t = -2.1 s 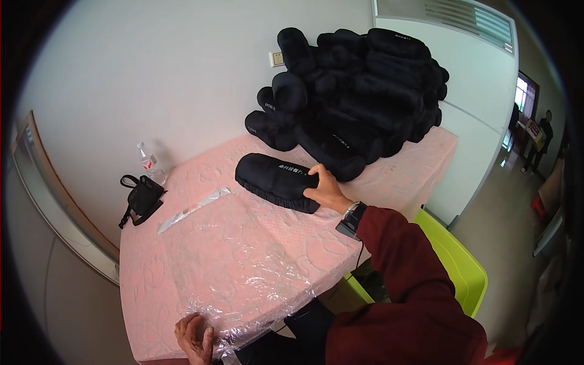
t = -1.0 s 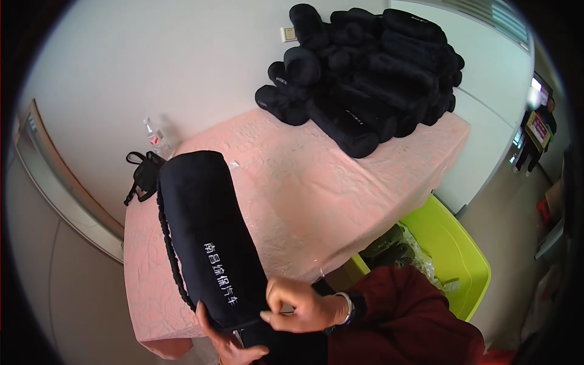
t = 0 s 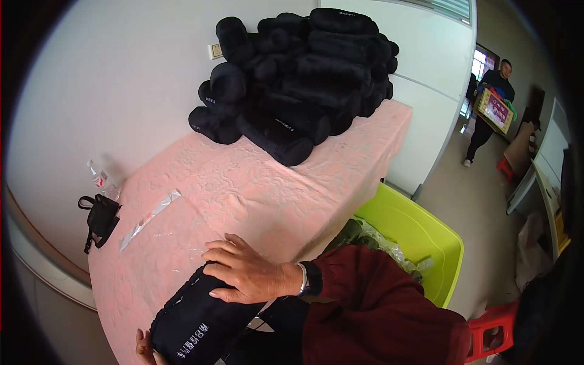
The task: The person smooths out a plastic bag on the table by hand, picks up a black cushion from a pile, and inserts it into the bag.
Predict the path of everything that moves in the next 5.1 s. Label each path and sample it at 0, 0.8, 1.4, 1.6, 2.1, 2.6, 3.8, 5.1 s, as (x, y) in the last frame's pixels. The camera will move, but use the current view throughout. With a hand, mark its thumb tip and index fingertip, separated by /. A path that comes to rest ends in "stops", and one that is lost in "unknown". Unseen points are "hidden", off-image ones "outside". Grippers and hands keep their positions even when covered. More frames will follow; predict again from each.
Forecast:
black cylindrical cushion with white lettering: (205, 315) (205, 295) (204, 303) (204, 306) (192, 304) (193, 305) (179, 306) (189, 297)
left hand: (157, 349)/(145, 336) (220, 343)/(166, 307) (208, 354)/(159, 328) (212, 357)/(161, 337) (183, 358)/(151, 352) (212, 342)/(167, 305) (168, 364)/(126, 334) (194, 342)/(147, 305)
right hand: (219, 299)/(208, 271) (250, 314)/(198, 274) (258, 303)/(217, 262) (256, 305)/(223, 261) (223, 285)/(204, 246) (227, 326)/(179, 297) (232, 272)/(218, 235) (241, 290)/(192, 254)

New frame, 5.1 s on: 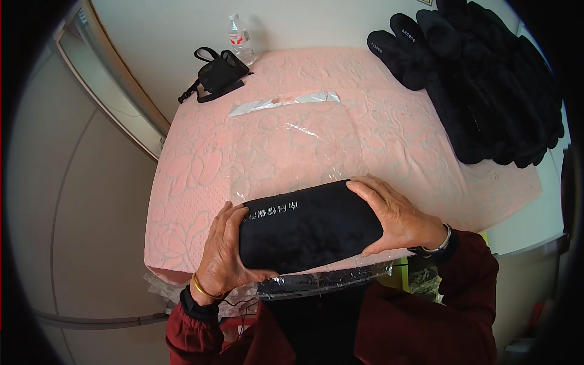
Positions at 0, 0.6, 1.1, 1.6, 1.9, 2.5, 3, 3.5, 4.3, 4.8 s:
black cylindrical cushion with white lettering: (308, 228) (316, 240) (305, 271) (308, 264) (305, 265) (319, 288) (323, 273) (312, 258) (302, 246) (307, 249)
left hand: (269, 273)/(246, 208) (269, 281)/(238, 233) (275, 314)/(204, 277) (217, 294)/(240, 269) (219, 284)/(238, 262) (220, 284)/(238, 265) (218, 308)/(221, 253) (253, 307)/(211, 241) (313, 286)/(282, 238) (282, 296)/(245, 245)
right hand: (364, 252)/(351, 185) (367, 256)/(382, 193) (397, 271)/(384, 197) (397, 259)/(368, 226) (400, 251)/(369, 222) (399, 300)/(374, 242) (407, 294)/(409, 244) (376, 269)/(384, 208) (331, 283)/(322, 218) (359, 271)/(358, 213)

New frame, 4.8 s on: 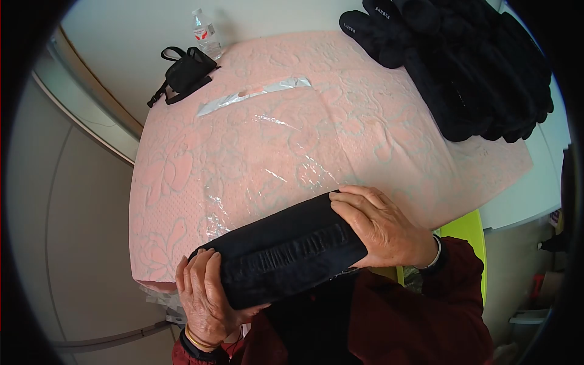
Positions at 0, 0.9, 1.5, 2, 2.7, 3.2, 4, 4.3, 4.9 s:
black cylindrical cushion with white lettering: (285, 251) (277, 260) (275, 242) (282, 227) (282, 256) (281, 272) (223, 240) (168, 256) (170, 247)
clear plastic bag with white header: (272, 172) (272, 172) (272, 172) (272, 172) (272, 172) (272, 172) (313, 198) (269, 190) (264, 195)
left hand: (266, 300)/(218, 254) (212, 299)/(150, 260) (281, 281)/(260, 227) (241, 272)/(214, 215) (224, 308)/(188, 264) (230, 323)/(188, 264) (198, 332)/(173, 285) (170, 319)/(140, 303) (185, 314)/(158, 294)
right hand: (345, 268)/(336, 207) (368, 233)/(356, 200) (304, 273)/(282, 224) (351, 227)/(335, 185) (357, 247)/(361, 180) (375, 271)/(365, 196) (367, 212)/(370, 191) (351, 224)/(354, 204) (337, 223)/(341, 207)

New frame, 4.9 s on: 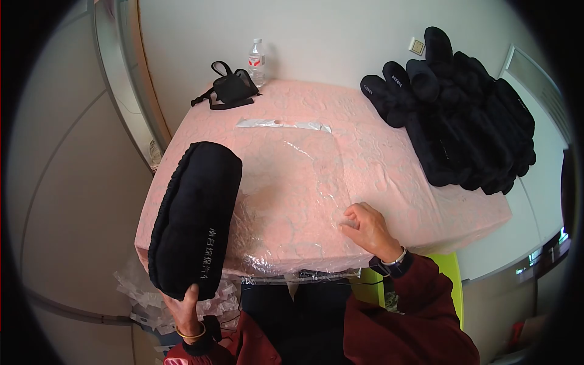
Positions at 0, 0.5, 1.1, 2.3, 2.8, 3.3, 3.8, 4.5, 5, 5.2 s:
black cylindrical cushion with white lettering: (195, 219) (187, 219) (200, 236) (245, 251) (299, 224) (334, 211) (338, 216) (340, 212) (325, 205) (328, 219)
clear plastic bag with white header: (287, 199) (284, 199) (295, 197) (322, 192) (329, 210) (332, 215) (327, 226) (318, 224) (311, 222) (315, 230)
left hand: (191, 285)/(162, 264) (175, 291)/(170, 271) (173, 304)/(183, 280) (182, 298)/(190, 278) (235, 266)/(239, 247) (273, 253)/(288, 242) (287, 241)/(293, 230) (276, 245)/(273, 225) (241, 260)/(252, 229) (245, 255)/(247, 234)
right hand: (344, 227)/(349, 215) (318, 273)/(312, 244) (349, 223)/(347, 219) (321, 237)/(327, 234) (298, 285)/(308, 281) (300, 307)/(303, 293) (360, 226)/(369, 187) (344, 258)/(345, 201) (370, 226)/(377, 190) (377, 228)/(387, 192)

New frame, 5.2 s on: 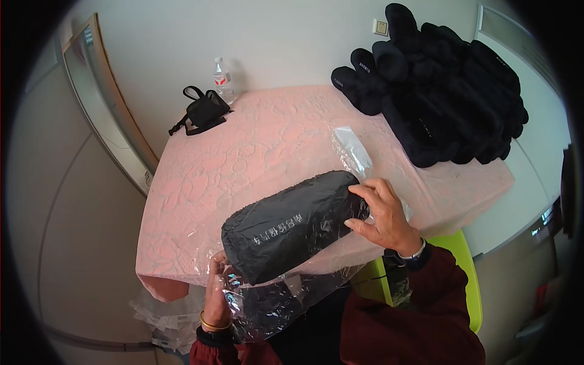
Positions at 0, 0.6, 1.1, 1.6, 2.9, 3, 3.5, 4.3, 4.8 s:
black cylindrical cushion with white lettering: (294, 225) (294, 223) (290, 212) (299, 213) (304, 215) (308, 216) (307, 217) (304, 218) (295, 218)
clear plastic bag with white header: (297, 235) (291, 232) (291, 219) (304, 219) (306, 221) (308, 223) (310, 223) (314, 222) (316, 221)
left hand: (219, 269)/(225, 249) (227, 273)/(226, 241) (283, 305)/(260, 276) (304, 247)/(292, 184) (273, 267)/(250, 209) (276, 268)/(253, 206) (281, 266)/(273, 195) (252, 259)/(241, 211) (247, 263)/(239, 217)
right hand: (349, 227)/(355, 187) (314, 240)/(314, 185) (297, 226)/(308, 182) (327, 240)/(318, 190) (317, 238)/(311, 186) (305, 247)/(299, 193) (331, 243)/(314, 190) (350, 239)/(345, 185) (343, 284)/(349, 269)

